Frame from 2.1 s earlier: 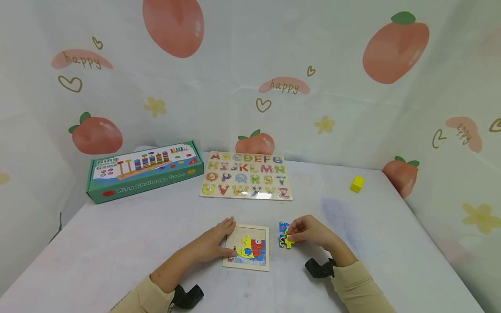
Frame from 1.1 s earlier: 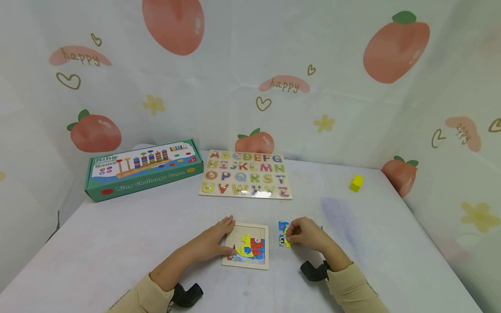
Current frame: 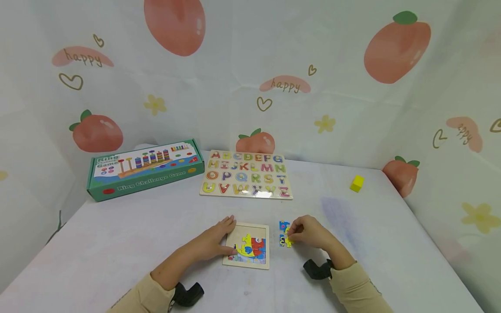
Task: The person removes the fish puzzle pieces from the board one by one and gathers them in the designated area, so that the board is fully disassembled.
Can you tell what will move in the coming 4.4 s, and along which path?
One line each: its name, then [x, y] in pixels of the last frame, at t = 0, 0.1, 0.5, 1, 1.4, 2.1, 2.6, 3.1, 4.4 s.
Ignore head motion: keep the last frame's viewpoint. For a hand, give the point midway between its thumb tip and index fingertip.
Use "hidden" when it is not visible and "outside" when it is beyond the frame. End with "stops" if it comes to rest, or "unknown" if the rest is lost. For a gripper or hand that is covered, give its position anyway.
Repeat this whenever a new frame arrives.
yellow fish-body puzzle piece: [247, 243] [247, 243] [247, 243] [247, 243] [249, 243] [247, 241] [253, 240] [276, 238] [302, 242]
right hand: [287, 240] [287, 239] [271, 233] [246, 238] [246, 241] [246, 238] [253, 234] [275, 233] [302, 239]

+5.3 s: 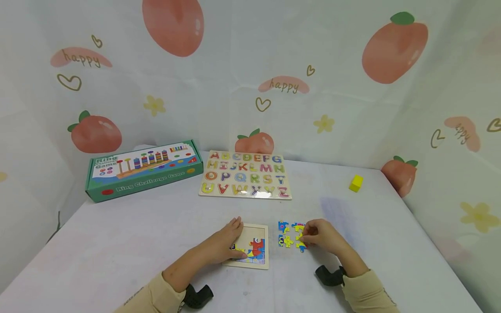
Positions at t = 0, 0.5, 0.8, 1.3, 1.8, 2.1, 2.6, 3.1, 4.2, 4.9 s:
red fish-head puzzle piece: [258, 244] [258, 244] [258, 244] [258, 244] [258, 245] [258, 245] [257, 245] [258, 245] [311, 240] [320, 245]
right hand: [300, 241] [299, 241] [293, 240] [264, 236] [256, 244] [255, 246] [256, 245] [255, 242] [306, 240] [320, 243]

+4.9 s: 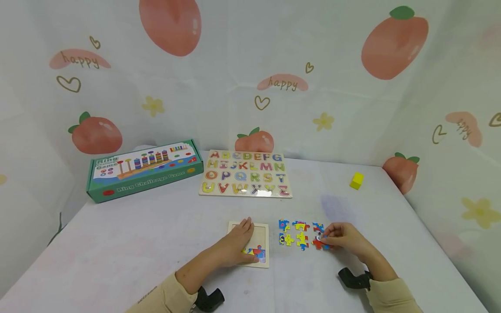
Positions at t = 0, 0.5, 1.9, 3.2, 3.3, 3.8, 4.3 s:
right hand: [321, 241] [321, 243] [320, 239] [238, 244] [236, 249] [235, 254] [235, 253]

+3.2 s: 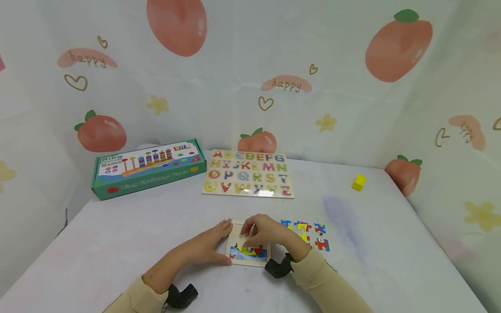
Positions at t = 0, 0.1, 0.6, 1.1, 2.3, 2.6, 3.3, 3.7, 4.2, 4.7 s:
blue corner puzzle piece with small red marking: [236, 253] [236, 253] [236, 253] [236, 252] [273, 251] [284, 255] [287, 257] stops
right hand: [240, 243] [238, 248] [237, 252] [237, 252] [272, 247] [283, 251] [288, 257] [288, 258] [287, 258] [284, 253]

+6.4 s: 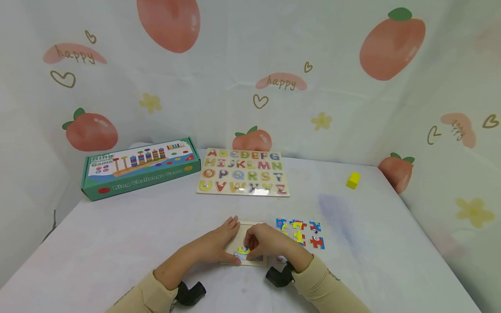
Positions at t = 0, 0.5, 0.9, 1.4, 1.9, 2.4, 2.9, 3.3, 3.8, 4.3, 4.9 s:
yellow and blue fish-belly puzzle piece: [243, 253] [244, 252] [244, 251] [269, 252] [288, 250] [300, 256] stops
right hand: [244, 256] [245, 253] [246, 249] [269, 249] [289, 249] [301, 253] [302, 257] [302, 258] [300, 259] [300, 258] [277, 245]

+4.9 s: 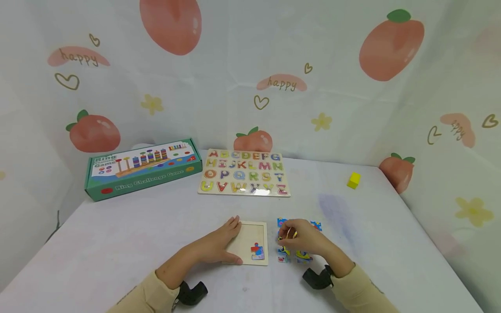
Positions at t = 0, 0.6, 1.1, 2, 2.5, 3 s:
red and blue corner puzzle piece: [258, 252] [258, 252] [257, 258] [261, 256] [290, 256] [311, 257]
right hand: [278, 245] [257, 248] [257, 257] [259, 255] [289, 254] [311, 255]

